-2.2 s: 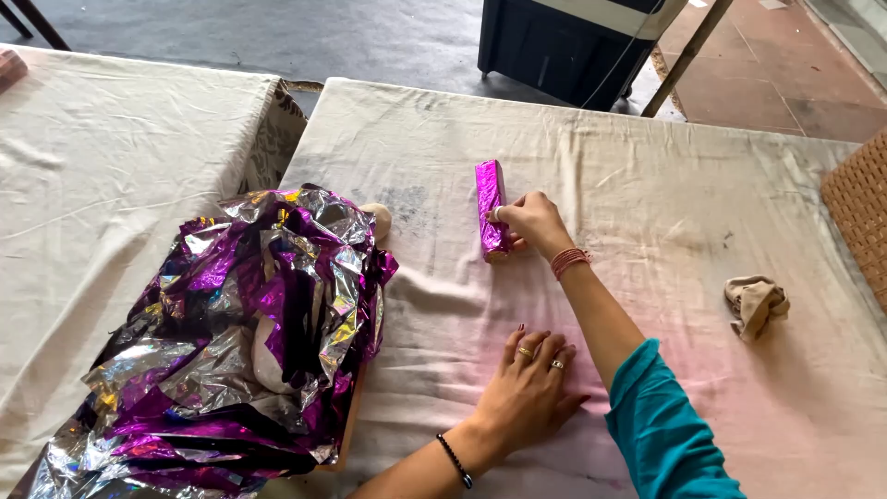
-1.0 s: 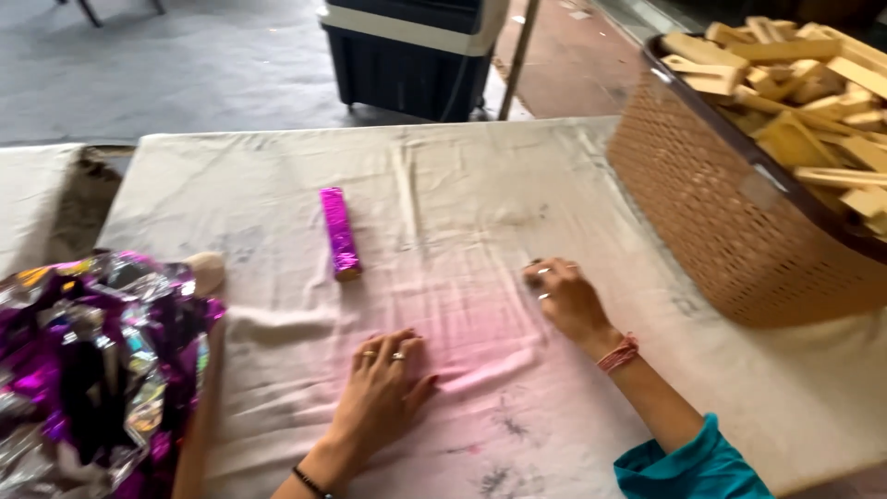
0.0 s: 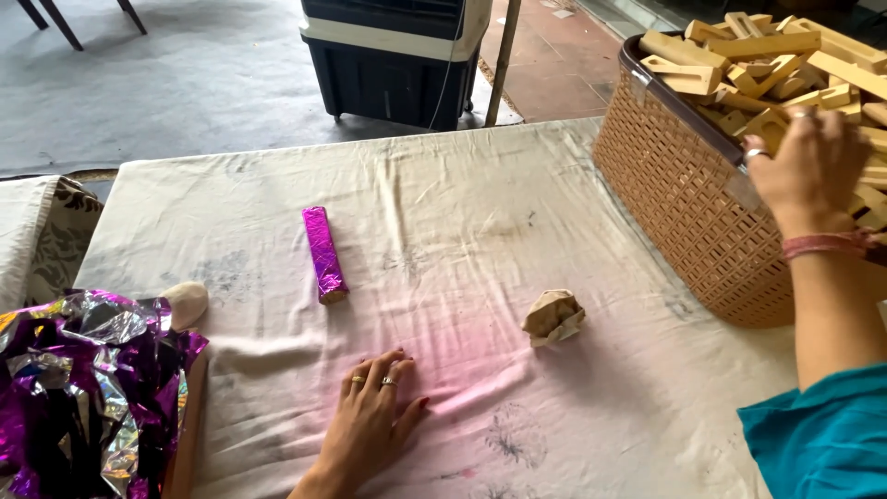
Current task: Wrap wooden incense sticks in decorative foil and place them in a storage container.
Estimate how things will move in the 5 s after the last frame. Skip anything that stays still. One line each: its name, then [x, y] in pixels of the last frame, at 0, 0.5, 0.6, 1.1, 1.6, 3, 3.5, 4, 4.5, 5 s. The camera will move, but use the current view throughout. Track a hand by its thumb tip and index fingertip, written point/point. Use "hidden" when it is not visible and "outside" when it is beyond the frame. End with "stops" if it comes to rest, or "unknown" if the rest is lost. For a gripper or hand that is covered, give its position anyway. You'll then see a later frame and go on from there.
crumpled beige rag: [553, 317] [553, 317] [553, 317] [553, 317] [553, 317] [506, 306] [421, 318] [432, 298] [396, 337] [376, 354]
slotted wooden incense holder: [682, 75] [684, 69] [685, 65] [430, 377] [413, 383] [348, 330] [360, 335] [378, 348] [389, 352] [405, 345]
slotted wooden incense holder: hidden hidden hidden hidden hidden [400, 319] [426, 282] [461, 264] stops
left hand: [424, 400]/[405, 360] [423, 398]/[407, 356] [424, 398]/[409, 355] [423, 406]/[406, 352] [399, 392]/[408, 359] [352, 352]/[345, 319] [354, 355]/[351, 326] [374, 359]/[370, 329] [383, 372]/[389, 336] [386, 372]/[396, 363]
right hand: [754, 141]/[793, 125] [691, 100]/[695, 69] [705, 84]/[696, 69] [450, 378]/[441, 378] [730, 107]/[757, 87] [518, 317]/[501, 294] [429, 333]/[415, 325] [453, 317]/[435, 304] [417, 376]/[392, 345] [411, 378]/[380, 363]

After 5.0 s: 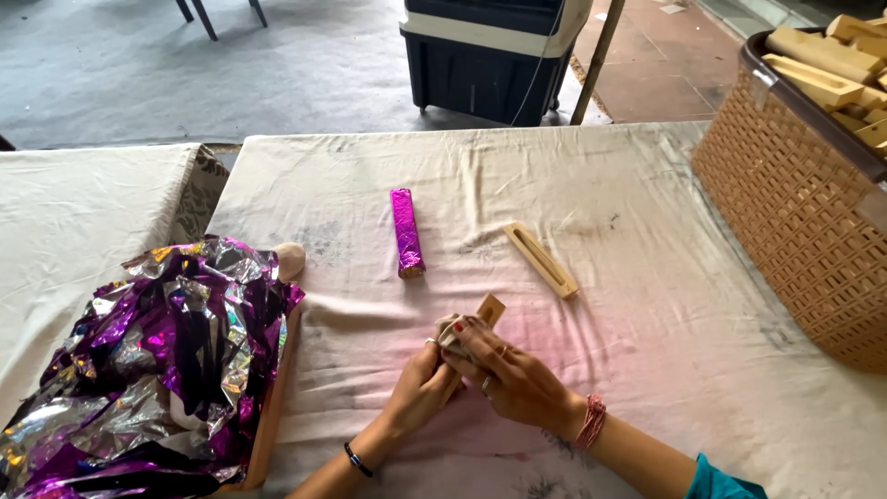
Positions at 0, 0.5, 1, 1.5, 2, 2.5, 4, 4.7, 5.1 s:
crumpled beige rag: [452, 334] [460, 326] [458, 327] [478, 308] [462, 346] [468, 315] [451, 359] [481, 318] [469, 315]
slotted wooden incense holder: [474, 333] [478, 335] [476, 338] [461, 356] [460, 344] [458, 354] [460, 339] [485, 302] [482, 308]
left hand: [453, 355]/[463, 348] [457, 361]/[466, 358] [455, 362]/[464, 355] [450, 363]/[462, 326] [439, 340]/[459, 325] [449, 343]/[460, 323] [434, 335]/[455, 323] [449, 302]/[479, 296] [446, 300]/[479, 294]
right hand: [479, 364]/[452, 343] [480, 366]/[456, 341] [479, 367]/[454, 339] [502, 350]/[479, 310] [490, 380]/[455, 363] [489, 349]/[471, 324] [485, 393]/[448, 380] [485, 357]/[474, 337] [490, 329]/[478, 310]

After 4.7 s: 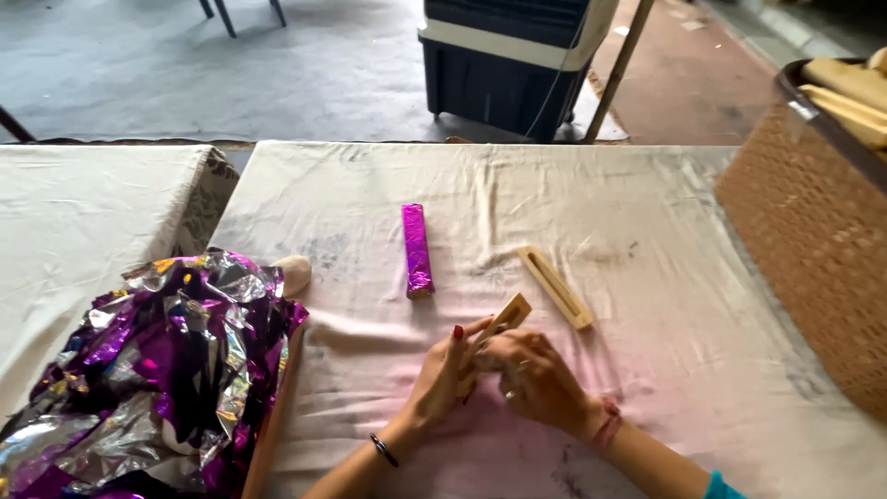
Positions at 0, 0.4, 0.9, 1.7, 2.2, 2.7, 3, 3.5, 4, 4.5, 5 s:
crumpled beige rag: [491, 349] [480, 350] [505, 328] [510, 318] [480, 329] [473, 331] [469, 353] [479, 350] [499, 344] [517, 324] [489, 337]
slotted wooden incense holder: [495, 331] [492, 337] [482, 345] [483, 345] [484, 336] [480, 329] [476, 328] [484, 330] [485, 335] [465, 322] [484, 329]
left hand: [457, 331]/[488, 323] [454, 329]/[488, 321] [458, 334]/[484, 318] [465, 336]/[482, 317] [472, 342]/[485, 325] [460, 337]/[474, 319] [453, 330]/[478, 318] [457, 334]/[474, 318] [460, 336]/[478, 324] [435, 324]/[458, 314] [479, 374]/[480, 327]
right hand: [493, 389]/[482, 368] [500, 362]/[489, 342] [511, 348]/[498, 332] [513, 323]/[505, 312] [494, 349]/[476, 335] [485, 382]/[458, 361] [492, 375]/[470, 358] [474, 389]/[466, 370] [514, 351]/[518, 356] [512, 334]/[516, 333] [507, 340]/[503, 331]

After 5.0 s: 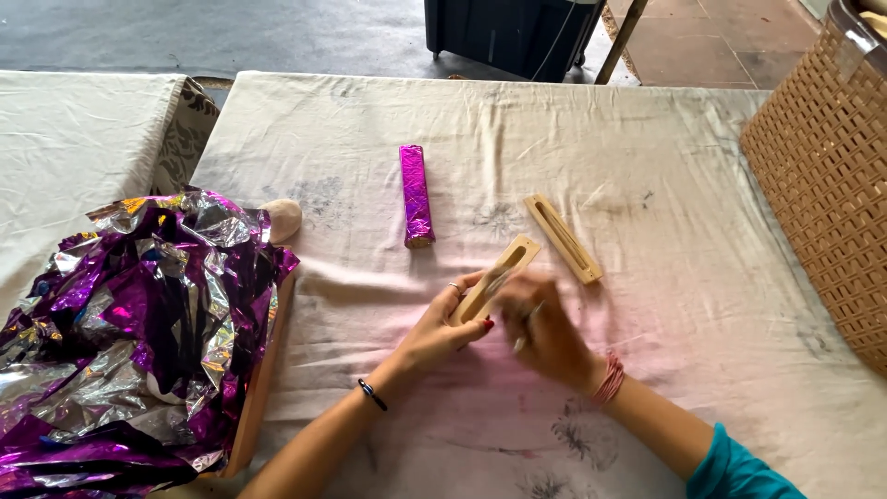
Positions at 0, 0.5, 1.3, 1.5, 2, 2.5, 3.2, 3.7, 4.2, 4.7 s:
crumpled beige rag: [500, 288] [497, 282] [488, 276] [483, 289] [505, 254] [521, 256] [467, 308] [468, 311] [551, 261] [493, 278]
slotted wooden incense holder: [493, 281] [499, 273] [490, 276] [497, 275] [488, 279] [493, 281] [499, 284] [503, 285] [503, 294] [488, 307]
left hand: [488, 326]/[490, 279] [491, 328]/[487, 265] [456, 276]/[469, 321] [448, 280]/[484, 308] [451, 276]/[469, 320] [463, 278]/[468, 319] [453, 277]/[490, 307] [445, 276]/[496, 293] [475, 295]/[490, 323] [487, 312]/[499, 289]
right hand: [518, 292]/[515, 283] [510, 303]/[500, 288] [510, 303]/[494, 278] [494, 319]/[476, 308] [514, 295]/[491, 270] [527, 280]/[515, 251] [505, 312]/[474, 307] [478, 343]/[458, 327] [548, 273]/[546, 246] [509, 308]/[497, 287]

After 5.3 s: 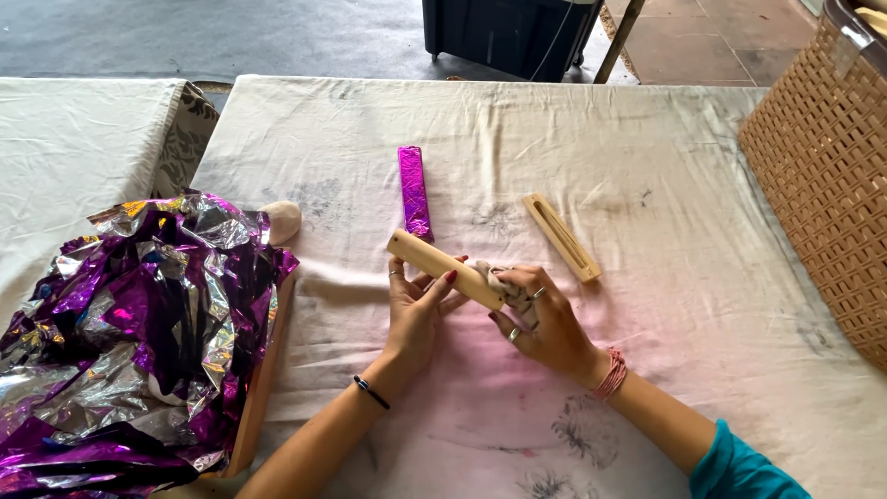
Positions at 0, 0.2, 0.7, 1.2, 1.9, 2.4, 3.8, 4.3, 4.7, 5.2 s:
crumpled beige rag: [509, 288] [528, 286] [524, 302] [497, 284] [545, 268] [502, 287] [504, 276] [514, 269] [526, 262] [516, 259]
slotted wooden incense holder: [446, 269] [450, 268] [459, 283] [474, 333] [473, 310] [452, 276] [489, 275] [488, 283] stops
left hand: [450, 275]/[417, 243] [448, 276]/[438, 250] [455, 278]/[464, 254] [493, 313]/[495, 307] [476, 293]/[493, 283] [453, 278]/[414, 238] [474, 307]/[490, 270] [484, 314]/[462, 252] [482, 316]/[470, 254] [483, 311]/[464, 248]
right hand: [494, 316]/[500, 277] [515, 292]/[517, 268] [502, 307]/[509, 291] [501, 316]/[489, 284] [540, 268]/[538, 256] [499, 307]/[491, 298] [506, 301]/[491, 272] [528, 293]/[513, 262] [533, 282]/[520, 255] [525, 278]/[518, 252]

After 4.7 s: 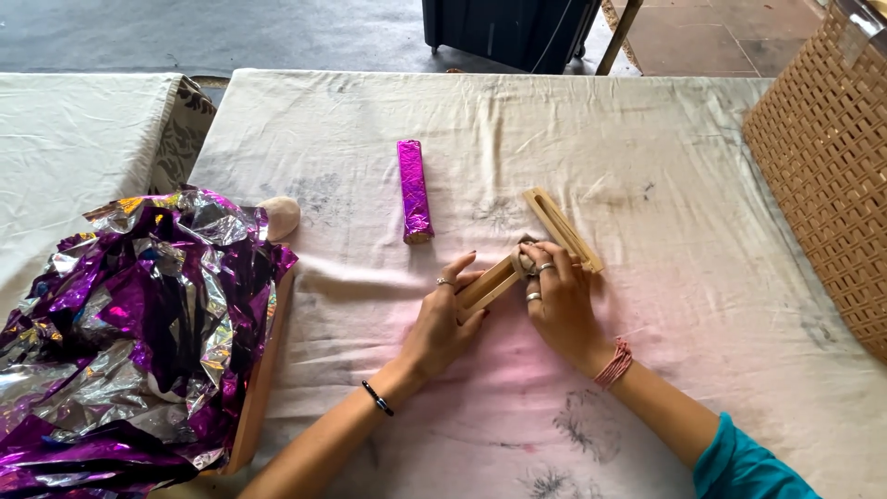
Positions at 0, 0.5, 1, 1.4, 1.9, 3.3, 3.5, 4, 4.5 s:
crumpled beige rag: [527, 258] [517, 255] [560, 257] [566, 272] [554, 285] [545, 292] [545, 293] [567, 262] [568, 268]
slotted wooden incense holder: [492, 281] [491, 279] [502, 273] [526, 276] [517, 270] [492, 272] [492, 275] [514, 294] [506, 290]
left hand: [483, 312]/[470, 250] [483, 307]/[465, 244] [485, 306]/[475, 251] [504, 336]/[506, 275] [503, 324]/[491, 254] [523, 338]/[501, 262] [508, 318]/[485, 255] [506, 318]/[483, 288] [501, 320]/[496, 272]
right hand: [534, 279]/[521, 251] [526, 275]/[519, 248] [554, 259]/[548, 241] [580, 248]/[561, 246] [563, 269]/[546, 245] [526, 304]/[530, 304] [528, 295]/[526, 285] [537, 280]/[538, 260] [540, 268]/[571, 276]

